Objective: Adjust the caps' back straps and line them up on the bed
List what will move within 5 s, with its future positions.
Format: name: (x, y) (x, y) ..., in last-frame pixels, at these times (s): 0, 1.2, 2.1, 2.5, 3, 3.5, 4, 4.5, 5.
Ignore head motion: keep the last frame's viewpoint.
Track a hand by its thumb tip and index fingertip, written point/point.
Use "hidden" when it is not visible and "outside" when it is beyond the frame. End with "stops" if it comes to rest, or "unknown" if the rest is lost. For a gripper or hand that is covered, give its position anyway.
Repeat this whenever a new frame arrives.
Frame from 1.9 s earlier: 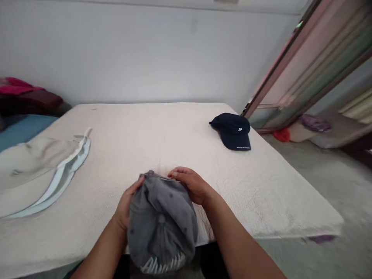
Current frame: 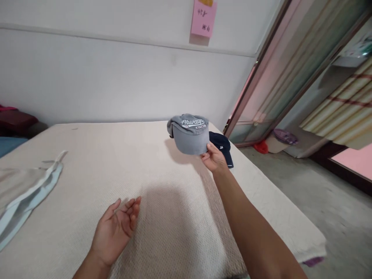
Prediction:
gray baseball cap with white lettering: (189, 133) (190, 151) stops
beige baseball cap: (19, 184) (19, 184) (19, 184) outside outside (75, 177) (150, 199) (148, 244) outside
left hand: (125, 203)/(132, 200) (19, 251)/(3, 253) outside outside outside (42, 237)/(39, 240) (147, 245)/(146, 241) (94, 223)/(126, 220) (107, 261)/(115, 245)
right hand: (205, 146)/(205, 142) (193, 181)/(193, 179) (193, 180)/(194, 179) (194, 180)/(194, 179) (193, 180)/(193, 179) (176, 193)/(176, 192) (172, 196)/(164, 198) (176, 218)/(172, 207) (162, 229)/(152, 225)

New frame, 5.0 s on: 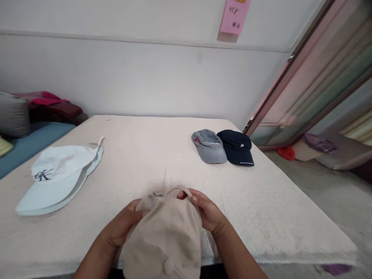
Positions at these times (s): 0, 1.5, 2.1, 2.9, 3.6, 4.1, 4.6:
beige baseball cap: (164, 239) (170, 248) (167, 249) (168, 251) (169, 254) stops
left hand: (151, 212)/(153, 205) (163, 203)/(169, 200) (162, 202)/(166, 201) (164, 204)/(165, 205) (164, 207)/(165, 214) (165, 207)/(166, 209) (165, 206)/(166, 212)
right hand: (191, 198)/(181, 196) (183, 193)/(186, 199) (180, 195)/(184, 200) (179, 205)/(179, 209) (178, 206)/(183, 211) (177, 205)/(181, 209) (175, 206)/(179, 209)

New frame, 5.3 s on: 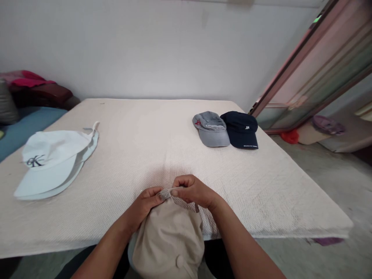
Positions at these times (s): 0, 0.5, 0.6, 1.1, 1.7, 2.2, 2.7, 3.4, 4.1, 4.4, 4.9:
beige baseball cap: (169, 236) (169, 239) (168, 240) (168, 242) (170, 242) (169, 241) (171, 244) (172, 246) (172, 248) (171, 244) (172, 231)
left hand: (167, 196)/(172, 195) (169, 197)/(173, 194) (168, 196)/(173, 194) (169, 196)/(173, 198) (172, 198)/(173, 193) (169, 194)/(177, 193) (171, 196)/(174, 198) (171, 200)/(172, 202) (171, 199)/(168, 207) (164, 194)/(168, 201) (158, 186)/(166, 188)
right hand: (172, 192)/(176, 194) (173, 192)/(177, 196) (174, 193)/(177, 197) (174, 192)/(178, 196) (171, 186)/(167, 188) (180, 189)/(176, 190) (178, 193)/(178, 190) (174, 196)/(172, 193) (169, 199)/(169, 196) (174, 189)/(171, 192) (184, 172)/(184, 178)

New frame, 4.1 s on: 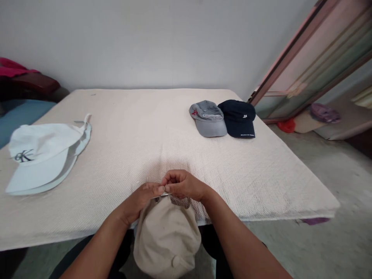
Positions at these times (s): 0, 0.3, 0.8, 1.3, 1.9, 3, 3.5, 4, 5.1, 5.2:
beige baseball cap: (167, 235) (167, 231) (169, 218) (145, 181) (161, 132) (176, 120) stops
white CK baseball cap: (41, 155) (41, 155) (41, 155) (41, 155) (41, 155) (41, 155) (35, 151) (42, 123) (156, 189) (158, 188)
left hand: (166, 189)/(164, 197) (160, 185)/(164, 191) (153, 177)/(161, 178) unknown
right hand: (164, 189)/(165, 186) (169, 179)/(167, 182) (179, 162)/(180, 168) (182, 159)/(172, 167) (186, 144)/(185, 142) unknown

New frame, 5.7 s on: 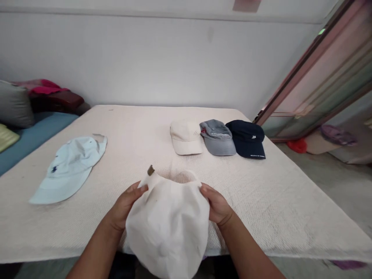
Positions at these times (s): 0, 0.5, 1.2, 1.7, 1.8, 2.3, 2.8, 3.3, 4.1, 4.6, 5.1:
white CK baseball cap: (167, 223) (174, 224) (185, 237) (183, 236) (183, 236) (183, 239) (183, 242) (184, 246) (184, 248) stops
left hand: (149, 187)/(153, 187) (166, 190)/(171, 183) (173, 186)/(179, 189) (172, 186)/(173, 187) (172, 186)/(173, 187) (174, 187)/(175, 190) (173, 191)/(176, 193) (178, 194)/(181, 199) (180, 198)/(180, 201) stops
right hand: (200, 188)/(190, 190) (207, 173)/(205, 173) (201, 177)/(197, 190) (195, 183)/(195, 194) (194, 184)/(194, 195) (192, 190)/(193, 201) (193, 194)/(193, 199) (193, 196)/(191, 198) (189, 195)/(192, 198) stops

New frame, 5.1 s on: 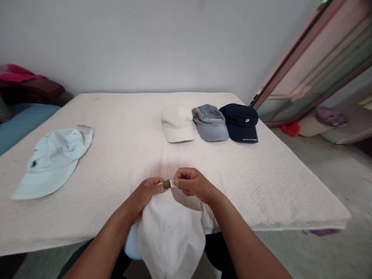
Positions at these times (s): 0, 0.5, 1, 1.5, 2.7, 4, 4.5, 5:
white CK baseball cap: (170, 232) (170, 233) (171, 234) (168, 232) (171, 235) (173, 233) (173, 224) (155, 186)
left hand: (167, 187)/(167, 187) (168, 185)/(168, 189) (168, 188)/(174, 188) (164, 186)/(171, 185) (171, 192)/(174, 189) (168, 186)/(172, 192) (160, 174)/(163, 180) unknown
right hand: (174, 182)/(179, 185) (175, 183)/(180, 185) (172, 182)/(167, 177) (177, 179)/(172, 180) (175, 184)/(172, 178) (177, 182)/(182, 186) (182, 173)/(181, 178) (199, 197)/(188, 186)

